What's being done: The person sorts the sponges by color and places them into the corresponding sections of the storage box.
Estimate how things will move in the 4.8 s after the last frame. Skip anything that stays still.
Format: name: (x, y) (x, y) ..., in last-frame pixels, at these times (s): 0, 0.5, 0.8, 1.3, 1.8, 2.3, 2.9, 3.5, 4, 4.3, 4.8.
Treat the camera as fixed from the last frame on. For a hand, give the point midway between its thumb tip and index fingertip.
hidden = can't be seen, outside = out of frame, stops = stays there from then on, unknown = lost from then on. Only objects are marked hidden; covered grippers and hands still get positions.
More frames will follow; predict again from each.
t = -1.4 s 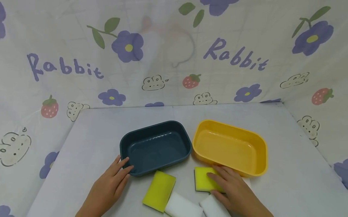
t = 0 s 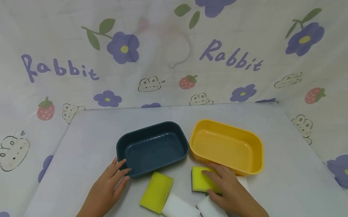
yellow sponge: (206, 180) (203, 178) (203, 176) (198, 172) (195, 166) (189, 159) (180, 154) (169, 152) (163, 153) (162, 152) (158, 155)
right hand: (204, 176) (202, 176) (202, 175) (199, 171) (196, 164) (191, 157) (182, 151) (172, 150) (167, 150) (166, 150) (162, 151)

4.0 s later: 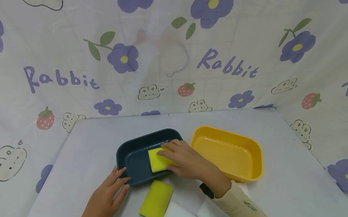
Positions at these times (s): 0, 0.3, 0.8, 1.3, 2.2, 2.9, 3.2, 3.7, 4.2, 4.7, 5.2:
yellow sponge: (162, 159) (161, 159) (157, 161) (157, 162) (154, 167) (150, 169) (148, 170) (143, 172) stops
right hand: (166, 157) (165, 156) (161, 158) (160, 158) (160, 159) (157, 161) (155, 162) (150, 164) stops

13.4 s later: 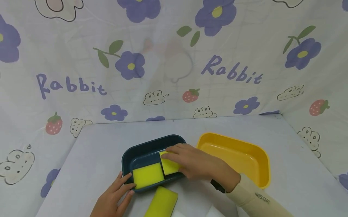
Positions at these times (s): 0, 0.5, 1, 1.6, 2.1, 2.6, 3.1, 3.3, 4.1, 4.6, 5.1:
yellow sponge: (172, 163) (170, 161) (171, 161) (171, 160) (169, 156) (167, 155) (165, 155) (165, 154) (164, 153) (166, 154) (167, 154)
right hand: (174, 157) (172, 156) (172, 156) (171, 154) (170, 149) (169, 150) (167, 150) (166, 150) (165, 150) (166, 152) (167, 153)

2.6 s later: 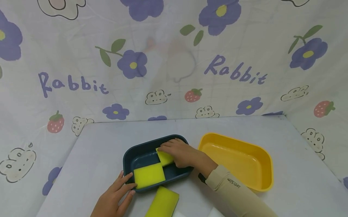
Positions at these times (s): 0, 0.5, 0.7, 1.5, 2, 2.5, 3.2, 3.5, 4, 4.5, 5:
right hand: (170, 150) (169, 150) (168, 150) (167, 150) (167, 152) (169, 153) (166, 162) (163, 172) (157, 195) (155, 208) (157, 211)

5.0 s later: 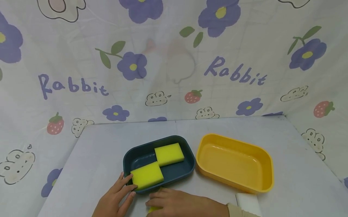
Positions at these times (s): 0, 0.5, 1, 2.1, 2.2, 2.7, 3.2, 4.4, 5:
yellow sponge: (159, 208) (158, 209) (158, 209) (157, 215) (158, 214) (161, 204) (164, 184) (170, 166) (172, 165)
right hand: (157, 213) (159, 213) (159, 215) (157, 212) (157, 210) (160, 195) (164, 176) (169, 162) (171, 162)

